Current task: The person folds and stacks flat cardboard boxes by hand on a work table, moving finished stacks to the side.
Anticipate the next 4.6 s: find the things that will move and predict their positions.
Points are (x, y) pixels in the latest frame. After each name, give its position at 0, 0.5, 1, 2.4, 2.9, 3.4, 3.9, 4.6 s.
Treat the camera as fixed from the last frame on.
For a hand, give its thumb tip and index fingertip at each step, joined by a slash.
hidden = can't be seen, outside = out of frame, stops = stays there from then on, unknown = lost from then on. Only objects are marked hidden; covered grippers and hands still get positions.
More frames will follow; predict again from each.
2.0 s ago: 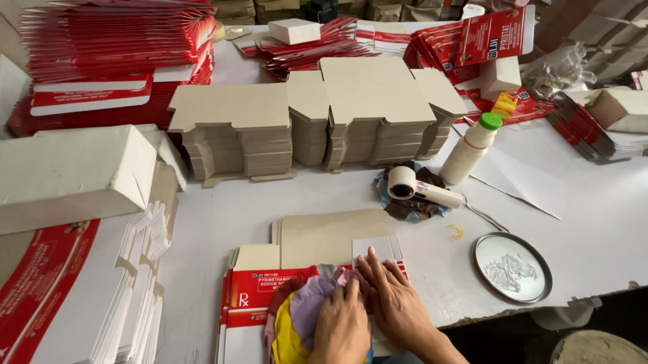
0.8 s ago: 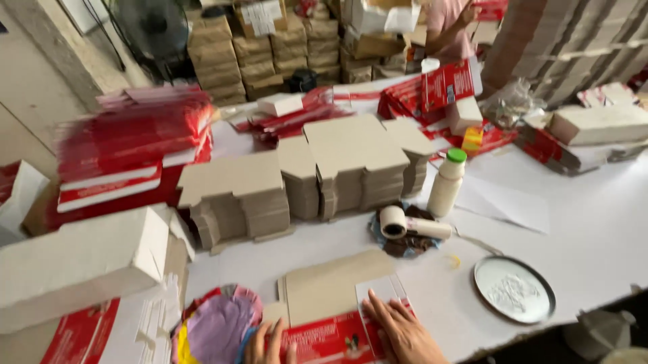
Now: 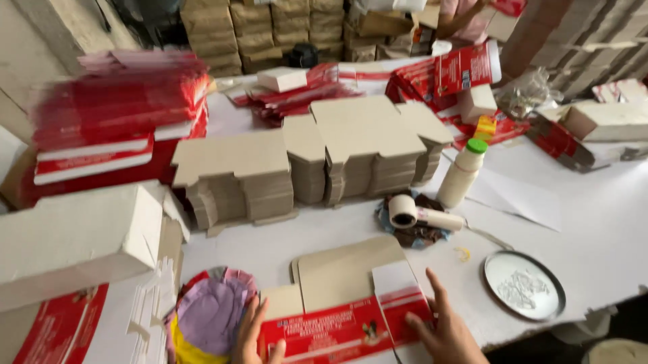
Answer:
bundle of folded red and white cartons: (342, 318) (339, 314) (347, 298) (377, 324) (378, 308) (361, 293) (340, 309) (335, 309)
left hand: (281, 341)/(263, 302) (261, 348)/(254, 304) (237, 342)/(217, 316) (271, 361)/(270, 357) outside/(254, 347) (274, 332)/(258, 322) (286, 323)/(258, 293) (314, 318)/(297, 299)
right hand: (407, 317)/(431, 269) (418, 314)/(438, 270) (436, 305)/(480, 245) (428, 324)/(447, 256) (429, 319)/(453, 253) (424, 303)/(459, 251) (392, 303)/(411, 249) (371, 350)/(380, 266)

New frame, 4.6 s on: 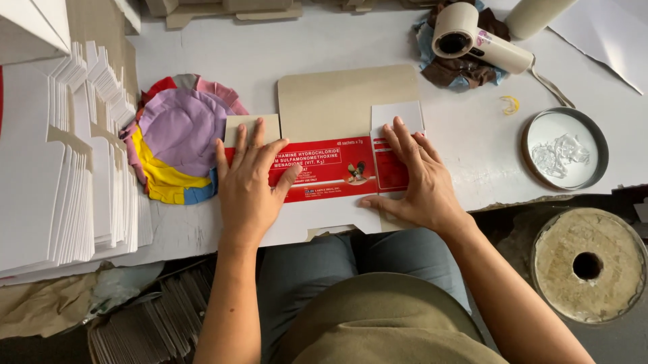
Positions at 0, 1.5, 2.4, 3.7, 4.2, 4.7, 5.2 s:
bundle of folded red and white cartons: (329, 162) (319, 166) (326, 167) (330, 175) (327, 171) (323, 170) (318, 169)
left hand: (301, 167)/(283, 142) (378, 196)/(365, 145) (285, 167)/(264, 132) (274, 163)/(256, 131) (271, 161)/(255, 130) (271, 164)/(254, 132) (266, 167)/(250, 137)
right hand: (361, 210)/(400, 121) (380, 175)/(384, 132) (387, 174)/(390, 133) (471, 118)/(517, 80) (470, 119)/(500, 91) (457, 102)/(465, 79) (460, 90)/(472, 83)

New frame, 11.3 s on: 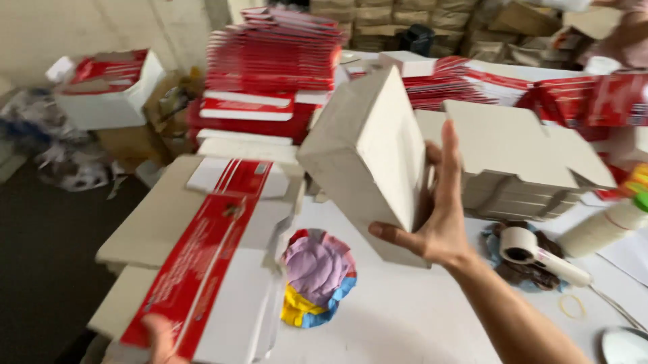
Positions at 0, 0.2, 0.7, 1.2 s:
bundle of folded red and white cartons: (197, 258) (217, 251) (190, 264) (190, 262)
large white rectangular block: (373, 162) (323, 126) (229, 164) (225, 164)
left hand: (153, 316)/(209, 293) (167, 304)/(204, 270) (157, 311)/(200, 272) (209, 363)/(144, 348)
right hand: (373, 230)/(455, 128) (326, 198)/(404, 80) (228, 201)/(213, 106) (214, 200)/(199, 105)

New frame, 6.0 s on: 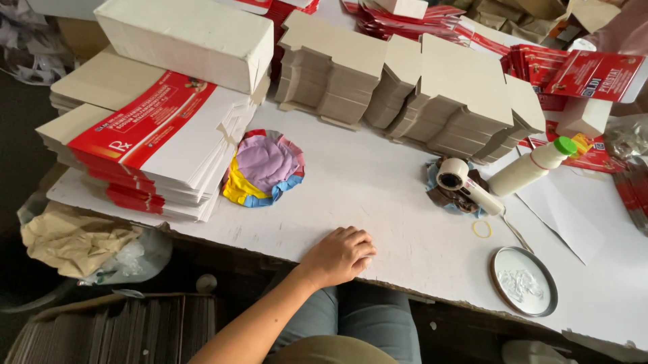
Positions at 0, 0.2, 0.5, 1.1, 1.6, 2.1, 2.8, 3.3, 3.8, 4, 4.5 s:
left hand: (369, 260)/(370, 256) (367, 261)/(368, 255) (368, 258)/(371, 251) (360, 277)/(363, 268) (287, 214)/(289, 194) (272, 220)/(272, 196) (278, 220)/(278, 192) (280, 217)/(281, 189) (282, 216)/(281, 188) (282, 217)/(281, 189) (280, 225)/(280, 198)

